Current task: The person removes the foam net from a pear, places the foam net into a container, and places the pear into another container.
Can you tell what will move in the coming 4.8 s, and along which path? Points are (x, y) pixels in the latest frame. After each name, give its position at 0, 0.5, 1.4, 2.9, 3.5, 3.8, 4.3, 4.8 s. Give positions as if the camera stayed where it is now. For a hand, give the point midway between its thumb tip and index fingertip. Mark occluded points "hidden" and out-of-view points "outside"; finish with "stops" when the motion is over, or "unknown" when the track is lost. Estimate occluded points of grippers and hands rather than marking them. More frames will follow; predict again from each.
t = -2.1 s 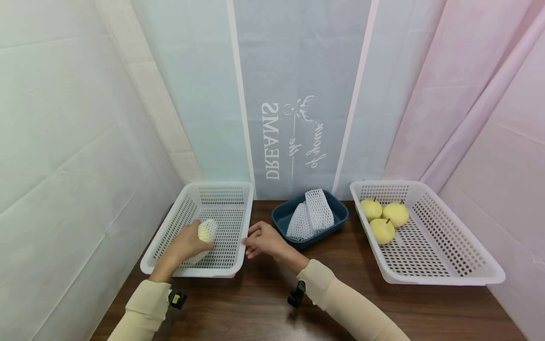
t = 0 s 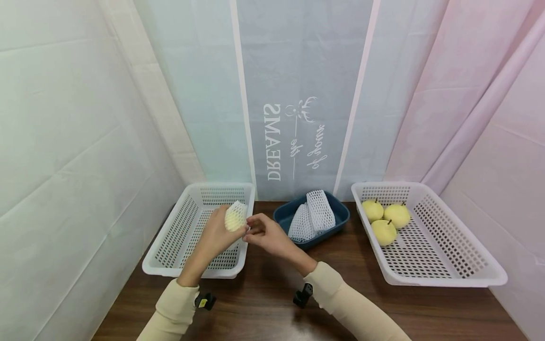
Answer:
yellow pear: (233, 220) (242, 219) (262, 221) (286, 233) (293, 247) (295, 255) (295, 263) (294, 267)
white foam net: (235, 218) (244, 217) (263, 220) (286, 232) (293, 247) (295, 255) (295, 262) (294, 266)
left hand: (243, 219) (252, 215) (269, 216) (290, 233) (298, 248) (300, 255) (301, 264) (299, 268)
right hand: (247, 231) (255, 227) (274, 223) (300, 236) (309, 251) (311, 259) (312, 267) (311, 271)

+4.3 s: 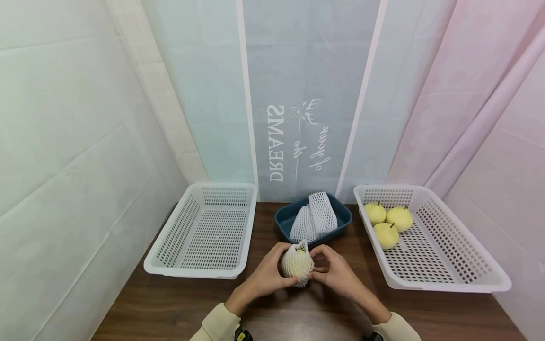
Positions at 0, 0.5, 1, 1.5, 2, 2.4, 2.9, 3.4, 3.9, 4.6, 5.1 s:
left hand: (303, 266) (301, 270) (302, 272) (302, 272) (302, 273) (302, 273) (302, 274) (298, 273) (296, 273) stops
right hand: (314, 269) (312, 273) (312, 273) (312, 258) (301, 259) (307, 262) (302, 268) stops

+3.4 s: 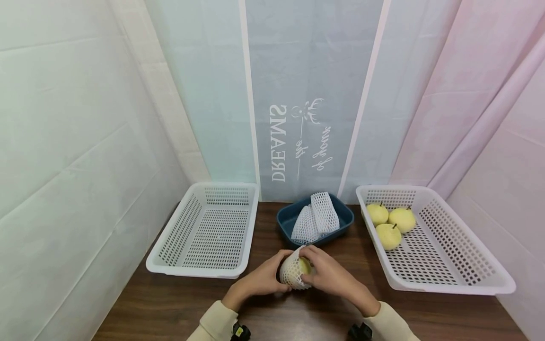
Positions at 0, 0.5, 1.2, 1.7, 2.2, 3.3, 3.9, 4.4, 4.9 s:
yellow pear: (297, 270) (296, 271) (297, 271) (298, 269) (301, 263) (306, 252) (308, 246) (310, 242) (312, 238)
white foam net: (293, 270) (291, 271) (291, 271) (292, 269) (295, 264) (295, 255) stops
left hand: (300, 273) (297, 273) (293, 276) (293, 273) (293, 268) (291, 262) (291, 259) stops
right hand: (304, 270) (302, 273) (303, 275) (303, 272) (306, 270) (308, 253) (309, 247) (309, 243) (312, 238)

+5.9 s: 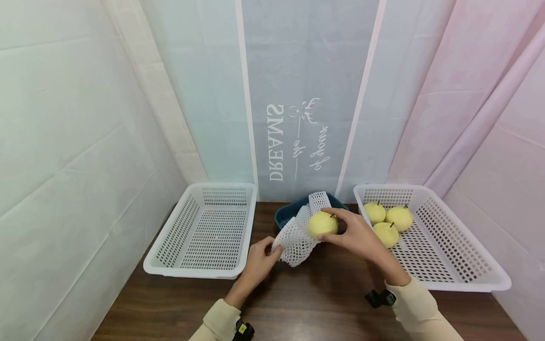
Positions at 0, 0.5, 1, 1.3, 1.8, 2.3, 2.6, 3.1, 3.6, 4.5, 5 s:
yellow pear: (323, 225) (333, 221) (343, 216) (350, 214) (360, 210) (370, 208) (376, 208) (388, 207) (399, 210) (409, 216) (409, 220)
white foam net: (294, 243) (292, 236) (293, 230) (295, 227) (296, 224) (299, 221) (299, 220) stops
left hand: (285, 250) (284, 247) (286, 242) (290, 239) (292, 235) (296, 232) (296, 229) (299, 226) (301, 223) (300, 223) (309, 227)
right hand: (325, 225) (335, 220) (346, 215) (353, 212) (365, 206) (374, 206) (381, 205) (393, 204) (404, 206) (415, 211) (417, 216)

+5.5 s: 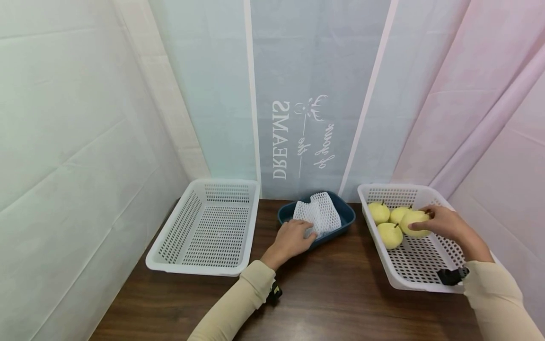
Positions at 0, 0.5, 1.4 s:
yellow pear: (416, 224) (417, 229) (418, 237)
right hand: (425, 221) (425, 227) (424, 235)

